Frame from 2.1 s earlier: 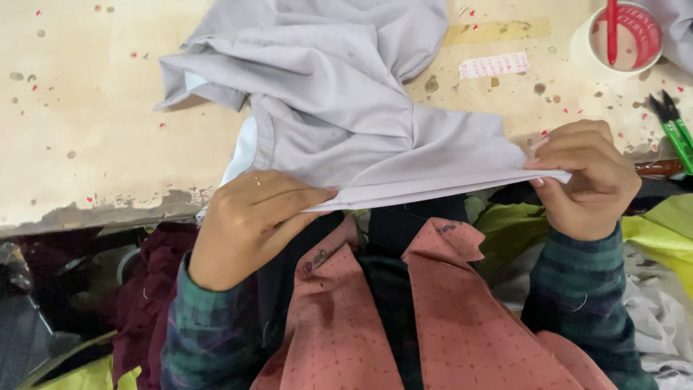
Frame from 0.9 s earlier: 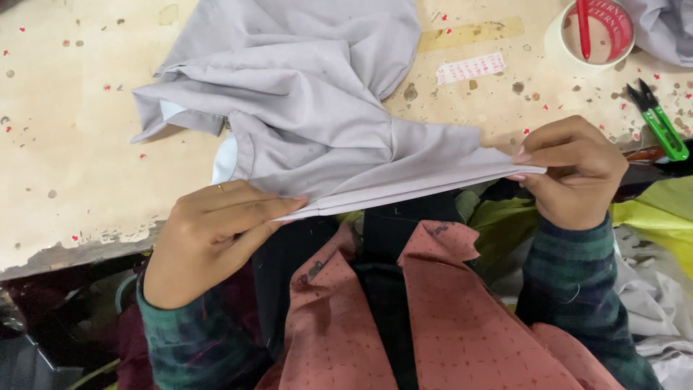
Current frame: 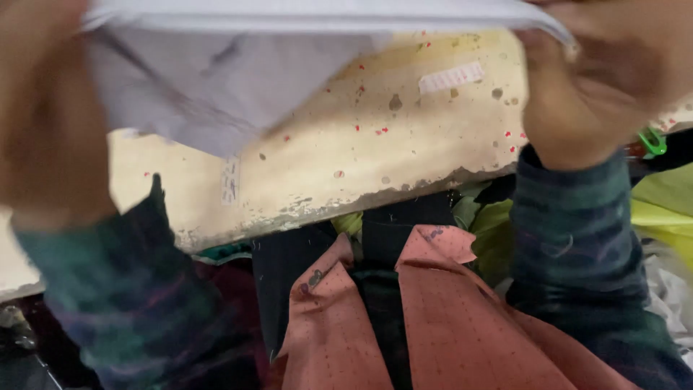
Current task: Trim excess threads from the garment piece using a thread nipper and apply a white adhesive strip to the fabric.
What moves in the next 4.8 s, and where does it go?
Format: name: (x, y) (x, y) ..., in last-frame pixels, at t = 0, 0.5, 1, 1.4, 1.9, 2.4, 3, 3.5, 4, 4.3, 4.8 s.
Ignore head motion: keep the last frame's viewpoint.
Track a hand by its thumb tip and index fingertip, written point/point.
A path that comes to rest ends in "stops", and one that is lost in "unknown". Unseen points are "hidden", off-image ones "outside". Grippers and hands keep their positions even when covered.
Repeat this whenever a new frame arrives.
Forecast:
light gray garment: (233, 60) (296, 114) (293, 112) (292, 110) (298, 111) (299, 119) (303, 124) (333, 121) (326, 124) (321, 129) (323, 131)
left hand: (102, 15)/(112, 2) (294, 224)/(300, 206) (358, 203)/(357, 154) (358, 202)/(357, 154) (359, 204)/(359, 156) (334, 214)/(332, 174) (332, 217)/(327, 195) (315, 216)/(311, 206) (313, 223)/(312, 202) (322, 221)/(326, 193) (313, 208)/(322, 201)
right hand: (519, 20)/(538, 16) (456, 203)/(452, 185) (439, 136)/(418, 102) (428, 95)/(441, 100) (430, 153)/(421, 108) (448, 195)/(433, 176) (458, 188)/(443, 178) (492, 194)/(479, 189) (526, 189)/(507, 182) (534, 167)/(521, 167) (536, 150)/(527, 152)

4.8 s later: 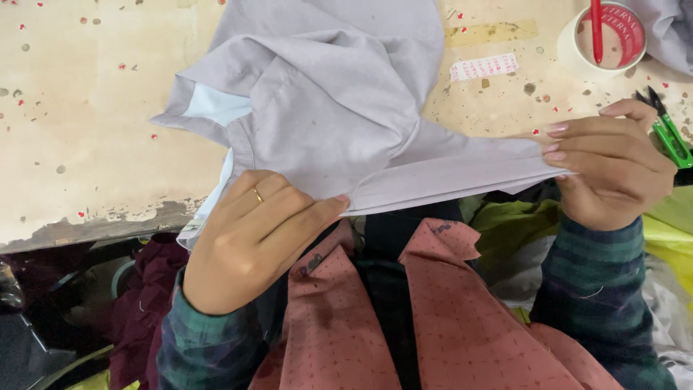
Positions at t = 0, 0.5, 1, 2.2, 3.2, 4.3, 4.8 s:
light gray garment: (341, 119) (351, 112) (341, 115) (334, 114) (310, 105) (248, 202) (239, 239)
left hand: (325, 202)/(336, 195) (284, 211)/(294, 196) (282, 221)/(286, 186) (254, 228)/(224, 225) (415, 257)/(401, 171) outside unknown
right hand: (560, 163)/(549, 163) (578, 135)/(567, 133) (615, 122)/(605, 115) (619, 141)/(610, 130) (459, 136)/(459, 134) (462, 66)/(446, 45) (238, 116)/(207, 116)

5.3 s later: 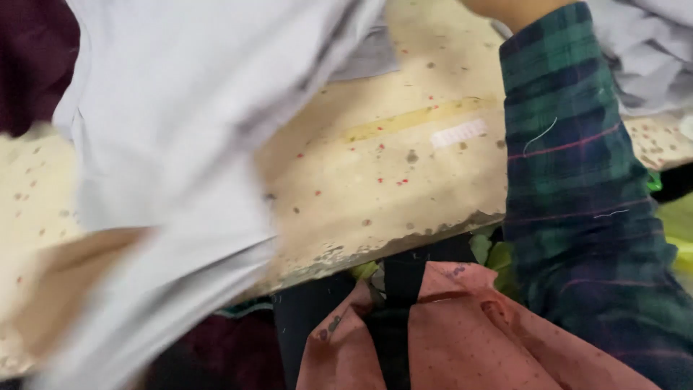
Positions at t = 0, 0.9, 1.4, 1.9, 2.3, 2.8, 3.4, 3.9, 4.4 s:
light gray garment: (282, 249) (274, 142) (270, 156) stops
white tape roll: (552, 102) (552, 98) (468, 208) (401, 207) (415, 209) (416, 258) (414, 291) (419, 264) (430, 278)

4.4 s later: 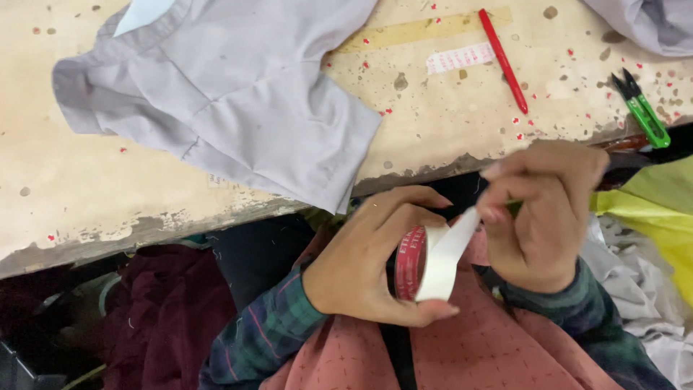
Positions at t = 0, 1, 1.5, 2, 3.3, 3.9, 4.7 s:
light gray garment: (227, 81) (227, 81) (227, 81) (227, 81) (227, 81) (227, 81) (332, 98)
white tape roll: (424, 265) (423, 257) (417, 253) (419, 255) hidden (567, 64) (567, 64)
green thread nipper: (641, 108) (651, 103) (474, 240) (468, 244) hidden hidden hidden
white adhesive strip: (462, 231) (463, 197) (445, 201) (449, 199) (399, 184) (321, 130) (393, 128)
left hand: (454, 310)/(442, 223) (449, 293)/(459, 187) (440, 266)/(461, 186) (444, 265)/(463, 184) (423, 244)/(432, 172) (380, 265)/(388, 208) (283, 184)/(299, 175)
right hand: (497, 198)/(495, 194) (656, 101)/(647, 99) (458, 252)/(441, 237) (446, 252)/(462, 209) unknown

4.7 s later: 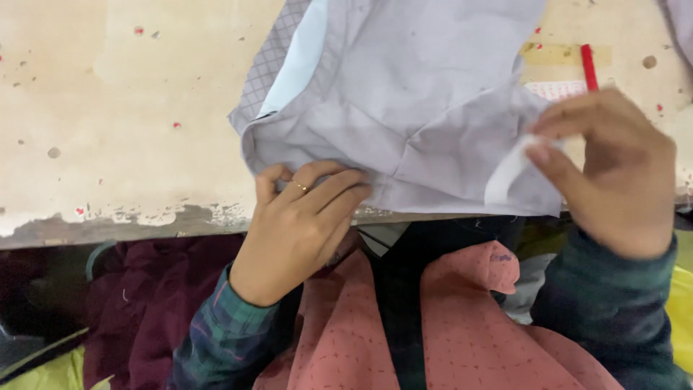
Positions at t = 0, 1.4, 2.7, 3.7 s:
light gray garment: (412, 108) (408, 93) (403, 120) (400, 125)
white adhesive strip: (509, 169) (509, 117) stops
left hand: (346, 195)/(365, 189) (355, 173)/(361, 171) (364, 226)/(364, 176) (381, 262)/(378, 208)
right hand: (526, 142)/(532, 138) (431, 200)/(444, 151) (390, 236)/(376, 207) (398, 228)/(379, 193)

